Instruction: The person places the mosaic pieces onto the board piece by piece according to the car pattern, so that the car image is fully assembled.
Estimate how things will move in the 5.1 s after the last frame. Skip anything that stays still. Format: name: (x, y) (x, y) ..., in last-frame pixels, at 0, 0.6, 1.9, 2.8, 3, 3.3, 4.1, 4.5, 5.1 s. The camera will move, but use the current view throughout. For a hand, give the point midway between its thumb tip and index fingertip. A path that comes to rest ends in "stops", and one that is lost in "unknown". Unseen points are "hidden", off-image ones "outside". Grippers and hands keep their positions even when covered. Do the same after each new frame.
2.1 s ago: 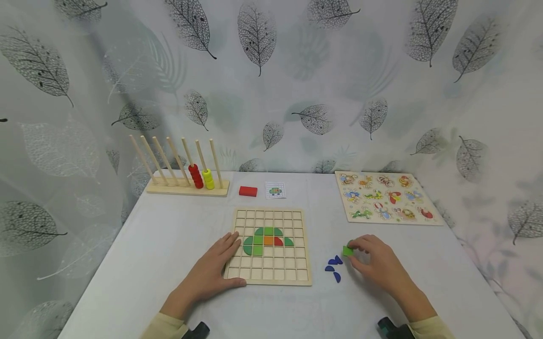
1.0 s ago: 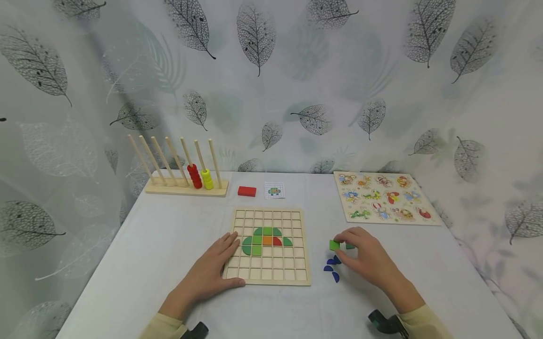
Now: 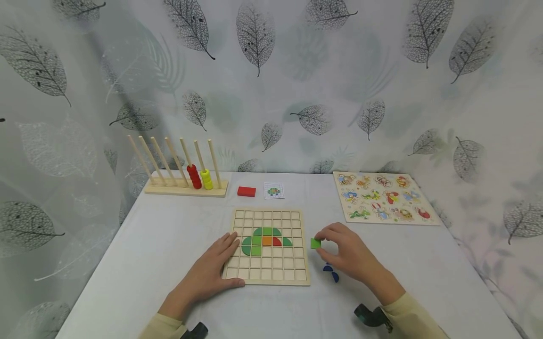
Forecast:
light green square tile: (316, 244) (304, 245) (283, 245) (272, 245) (270, 246) (268, 248) stops
right hand: (318, 247) (307, 247) (285, 248) (274, 246) (273, 248) (270, 250) stops

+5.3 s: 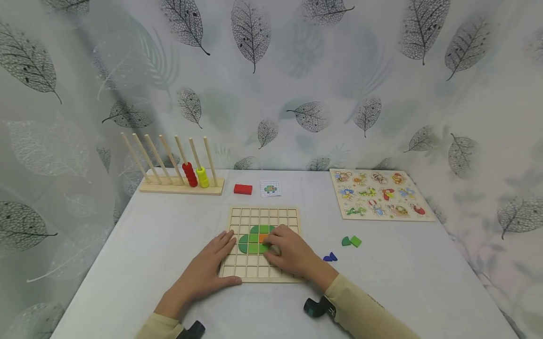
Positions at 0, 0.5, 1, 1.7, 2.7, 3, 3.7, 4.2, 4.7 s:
right hand: (266, 250) (266, 251) (266, 250) (270, 245) (288, 238) (294, 236) (307, 235) (318, 233) (334, 232)

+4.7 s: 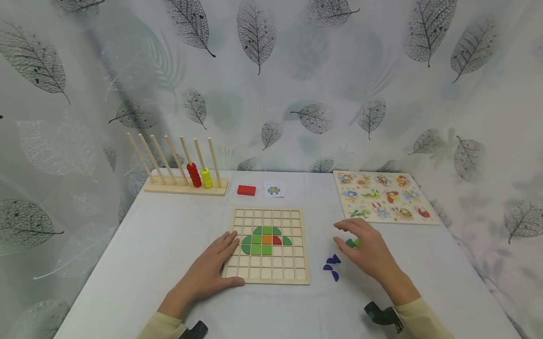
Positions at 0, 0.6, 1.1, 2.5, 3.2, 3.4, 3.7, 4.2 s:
right hand: (338, 234) (353, 233) (364, 235) (362, 245) (363, 245) (364, 243) (364, 241) (361, 240)

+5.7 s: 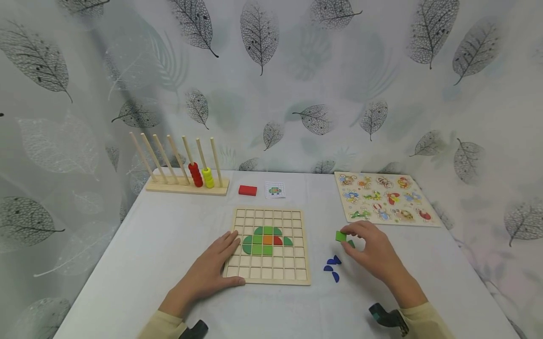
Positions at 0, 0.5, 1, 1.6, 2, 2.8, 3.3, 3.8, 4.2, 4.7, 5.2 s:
light green square tile: (341, 236) (332, 237) (322, 239) (309, 241) (300, 242) (288, 243) (282, 243) (279, 247) stops
right hand: (344, 239) (334, 240) (325, 241) (311, 243) (303, 245) (290, 246) (284, 246) (281, 249) stops

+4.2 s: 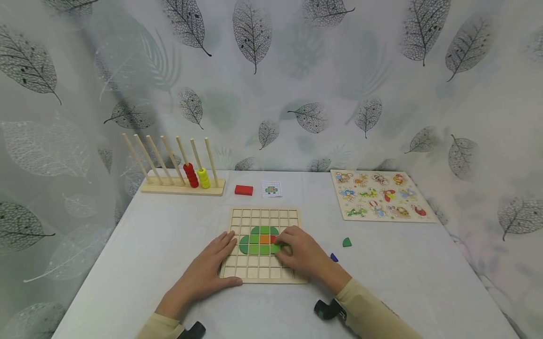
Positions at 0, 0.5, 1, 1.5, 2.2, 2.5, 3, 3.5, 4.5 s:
right hand: (278, 251) (277, 252) (280, 250) (300, 240) (330, 231) (341, 231) (348, 234) (348, 245) (345, 247)

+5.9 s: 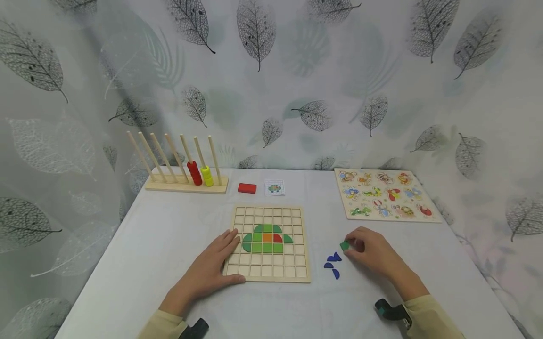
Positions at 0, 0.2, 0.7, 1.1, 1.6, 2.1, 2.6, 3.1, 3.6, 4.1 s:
dark green quarter-circle tile: (344, 246) (343, 247) (343, 247) (343, 246) (343, 246) (342, 245) (336, 239) (328, 237) (317, 236) (309, 238)
right hand: (347, 248) (347, 248) (343, 248) (343, 249) (341, 250) (342, 247) (336, 244) (327, 241) (317, 241) (308, 243)

